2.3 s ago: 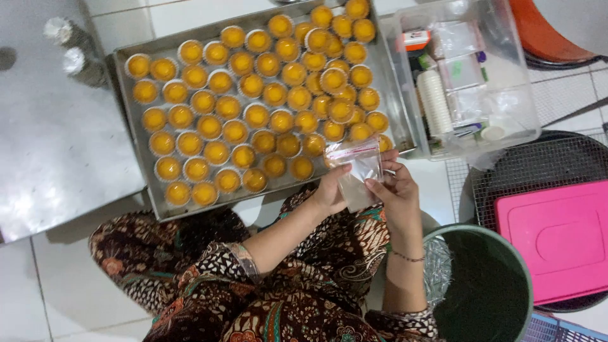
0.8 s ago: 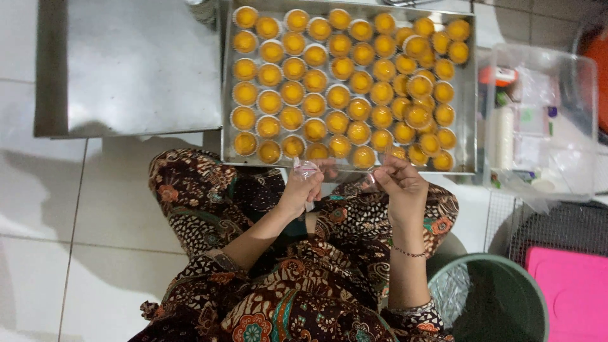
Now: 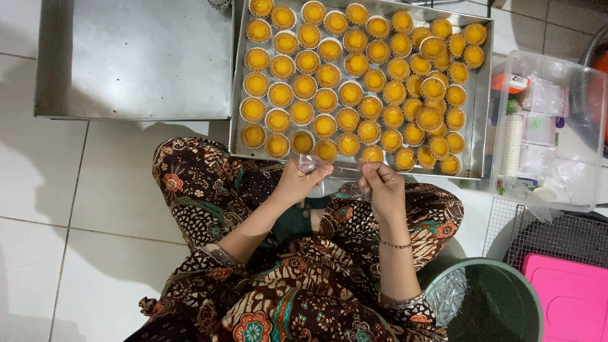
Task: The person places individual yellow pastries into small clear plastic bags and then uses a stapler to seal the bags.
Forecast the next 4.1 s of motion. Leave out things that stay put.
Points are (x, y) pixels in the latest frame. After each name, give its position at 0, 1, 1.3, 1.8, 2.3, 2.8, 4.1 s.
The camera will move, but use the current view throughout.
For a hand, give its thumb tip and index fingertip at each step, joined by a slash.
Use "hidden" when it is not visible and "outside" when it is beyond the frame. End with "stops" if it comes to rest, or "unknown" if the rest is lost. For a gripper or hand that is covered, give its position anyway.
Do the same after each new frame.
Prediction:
small clear plastic bag: (328, 178) (323, 180) (321, 179) (335, 174) (334, 164) (339, 168) (376, 188)
yellow pastry tart: (439, 147) (439, 147) (439, 147) (440, 148) (411, 160) (372, 181) (441, 227)
left hand: (328, 164)/(331, 177) (326, 175)/(320, 180) (329, 173)/(321, 175) (331, 159)/(327, 167) (335, 149)/(333, 157) (344, 158)/(339, 164) (374, 177)/(371, 177)
right hand: (366, 164)/(361, 169) (352, 174)/(367, 183) (348, 171)/(361, 179) (417, 146)/(460, 140) (387, 162)/(407, 148) (387, 183)/(383, 164) (429, 215)/(444, 210)

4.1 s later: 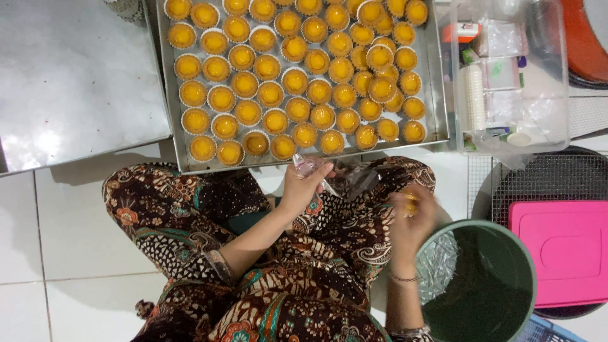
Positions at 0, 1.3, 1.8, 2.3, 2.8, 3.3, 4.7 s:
small clear plastic bag: (337, 177) (331, 179) (334, 180) (340, 186) (338, 182) (335, 181) (395, 180)
yellow pastry tart: (409, 203) (410, 200) (411, 200) (376, 194) (363, 188) (352, 181) (430, 126)
left hand: (332, 166)/(330, 166) (329, 184)/(326, 159) (320, 178)/(322, 174) (334, 183)/(336, 178) (336, 181)/(340, 175) (333, 176)/(335, 177) (278, 225)/(269, 180)
right hand: (397, 192)/(410, 185) (349, 181)/(352, 178) (388, 205)/(444, 176) (362, 217)/(377, 179) (383, 191)/(379, 184) (369, 176)/(369, 170) (415, 180)/(418, 166)

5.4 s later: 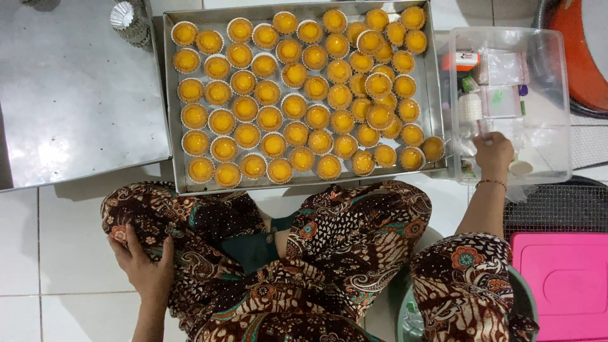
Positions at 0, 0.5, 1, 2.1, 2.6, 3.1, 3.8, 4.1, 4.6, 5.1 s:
metal tray of yellow pastries: (304, 95) (304, 95) (304, 95) (304, 95) (304, 95) (304, 95) (301, 114) (302, 116) (302, 117) (286, 129)
left hand: (169, 241)/(129, 226) (164, 212)/(116, 194) (43, 252)/(13, 257) outside unknown
right hand: (477, 138)/(485, 138) (406, 157)/(420, 147) (350, 153)/(353, 126) (395, 38)/(450, 16) unknown

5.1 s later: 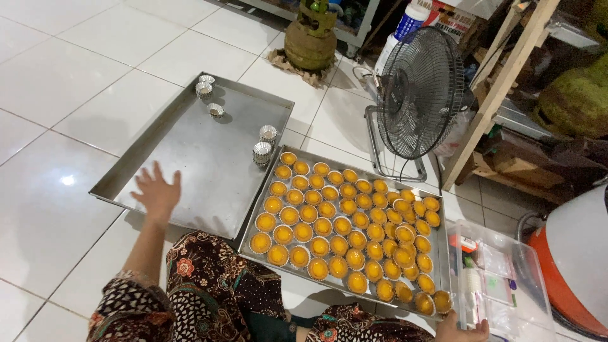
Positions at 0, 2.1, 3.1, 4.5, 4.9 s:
white tissue: hidden (339, 238) outside outside outside
left hand: (179, 171)/(155, 162) (326, 279)/(337, 260) outside/(431, 316) outside outside
right hand: (454, 313)/(486, 321) (336, 253)/(337, 231) outside/(445, 304) outside outside

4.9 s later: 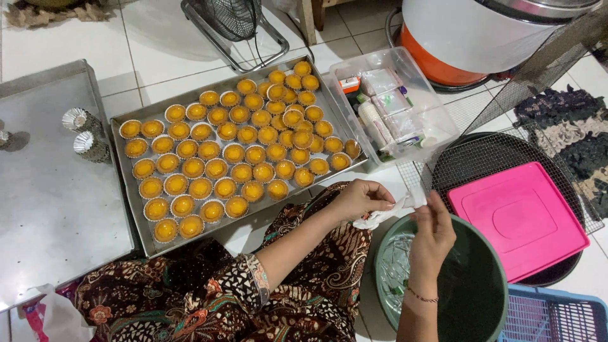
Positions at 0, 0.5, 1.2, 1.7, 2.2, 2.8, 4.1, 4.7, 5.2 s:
white tissue: (389, 209) (406, 215) (415, 252) (425, 258) (388, 272) (388, 272) hidden hidden hidden
small clear plastic bag: hidden hidden hidden hidden hidden (399, 122) (283, 219) (271, 224) (264, 220)
left hand: (391, 209)/(391, 200) (380, 184)/(381, 165) (411, 248)/(415, 217) (425, 255)/(425, 217) (279, 262)/(279, 239) (229, 262)/(228, 256) (273, 194)/(312, 191) (287, 229)/(297, 217) (270, 229)/(277, 225)
right hand: (417, 206)/(416, 199) (405, 204)/(421, 200) (432, 244)/(433, 228) (449, 250)/(437, 248) (341, 215)/(354, 197) (401, 115)/(406, 112) (302, 203)/(299, 196) (273, 202)/(275, 197) (285, 180)/(286, 177)

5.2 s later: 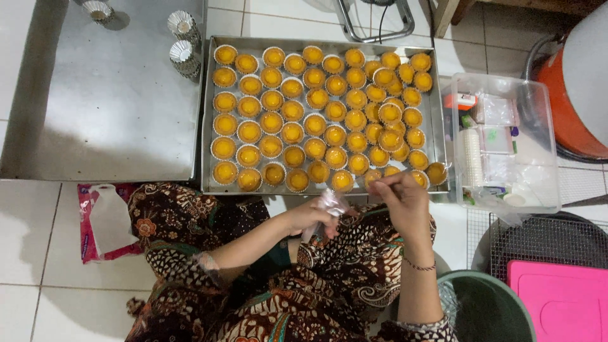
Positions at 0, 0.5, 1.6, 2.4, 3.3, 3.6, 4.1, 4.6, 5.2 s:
small clear plastic bag: (329, 211) (304, 181) (317, 205) (305, 215) (306, 184) (317, 184) (314, 172) stops
yellow pastry tart: (390, 139) (390, 139) (390, 139) (390, 139) (390, 139) (390, 139) (390, 141) (347, 176) (337, 183)
left hand: (332, 223)/(340, 222) (322, 177)/(321, 172) (310, 209)/(309, 182) (315, 222)/(316, 223) (315, 193)/(308, 178) (309, 186)/(305, 191) (306, 170)/(300, 185) (306, 172)/(302, 181) (317, 177)/(315, 170)
right hand: (374, 185)/(376, 182) (360, 190)/(364, 184) (332, 199)/(331, 194) (358, 189)/(344, 172) (326, 192)/(331, 190) (349, 173)/(347, 184) (383, 156)/(395, 129) (359, 174)/(356, 153) (351, 175)/(350, 173)

